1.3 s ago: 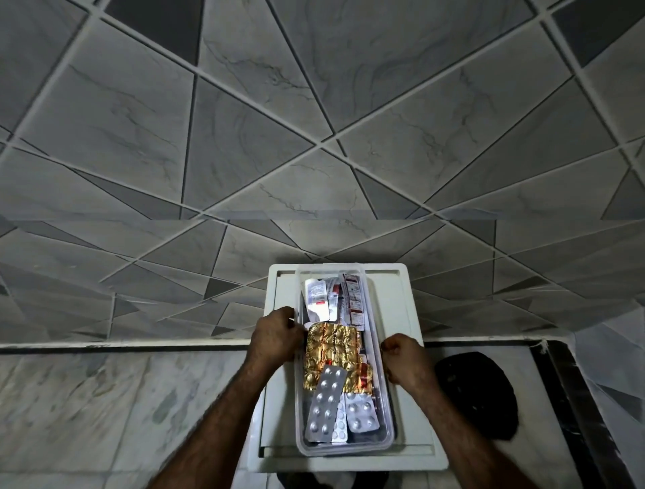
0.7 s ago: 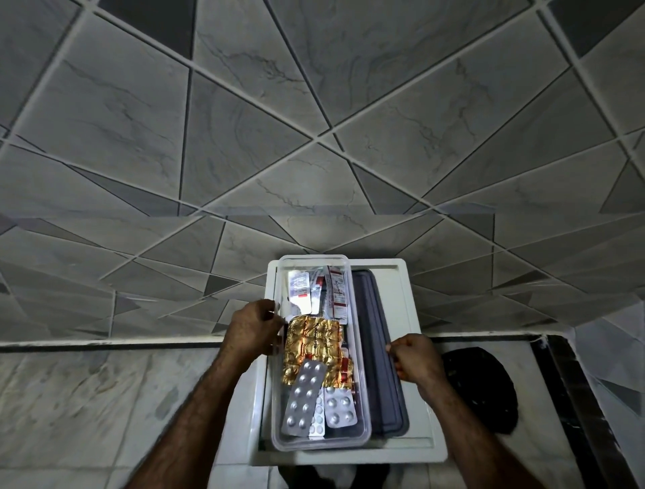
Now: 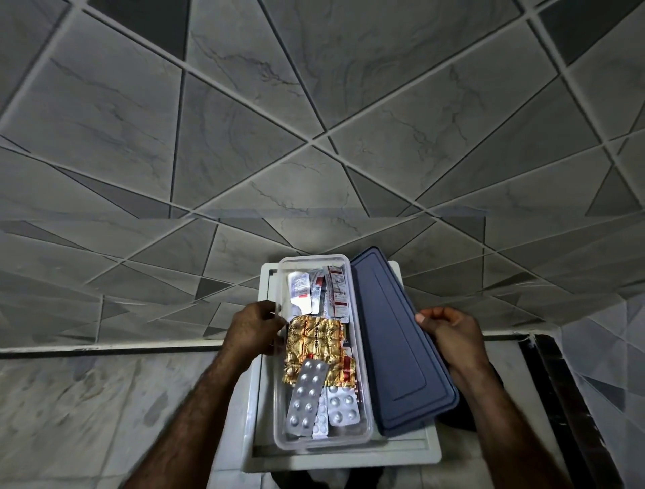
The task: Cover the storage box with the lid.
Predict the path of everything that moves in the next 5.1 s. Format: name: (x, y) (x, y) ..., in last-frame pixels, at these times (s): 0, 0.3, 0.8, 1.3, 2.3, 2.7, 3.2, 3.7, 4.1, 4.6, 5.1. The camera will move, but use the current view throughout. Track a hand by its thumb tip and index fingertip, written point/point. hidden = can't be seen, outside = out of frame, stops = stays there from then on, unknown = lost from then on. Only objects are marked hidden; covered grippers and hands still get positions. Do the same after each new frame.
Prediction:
clear plastic storage box of pill strips: (321, 353) (322, 356) (335, 349) (335, 353) (335, 349) hidden hidden hidden hidden hidden hidden
blue-grey rectangular lid: (395, 343) (401, 326) (380, 314) (345, 336) (336, 338) stops
left hand: (282, 318)/(284, 311) (287, 321)/(287, 310) (301, 318)/(302, 309) (308, 293)/(308, 304) (311, 308)/(300, 303) (303, 321)/(296, 315) (300, 319)/(297, 323) (301, 253)/(303, 268) (305, 249)/(302, 264) (310, 317)/(299, 320) (308, 433)/(287, 411)
right hand: (416, 318)/(417, 318) (424, 303)/(426, 297) (375, 305)/(383, 286) (298, 332)/(304, 307) (372, 320)/(365, 308) (372, 322)/(364, 315) (366, 319)/(367, 325) (359, 256)/(359, 277) (359, 249)/(361, 262) (359, 317)/(369, 321) (363, 435)/(377, 415)

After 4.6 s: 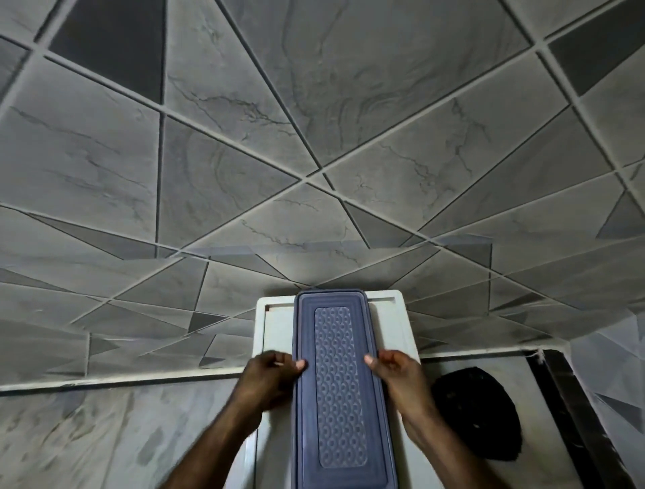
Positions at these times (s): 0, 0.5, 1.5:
left hand: (310, 365)/(298, 369) outside/(288, 480) (303, 418)/(299, 424)
right hand: (363, 360)/(374, 364) outside/(389, 478) (373, 407)/(376, 417)

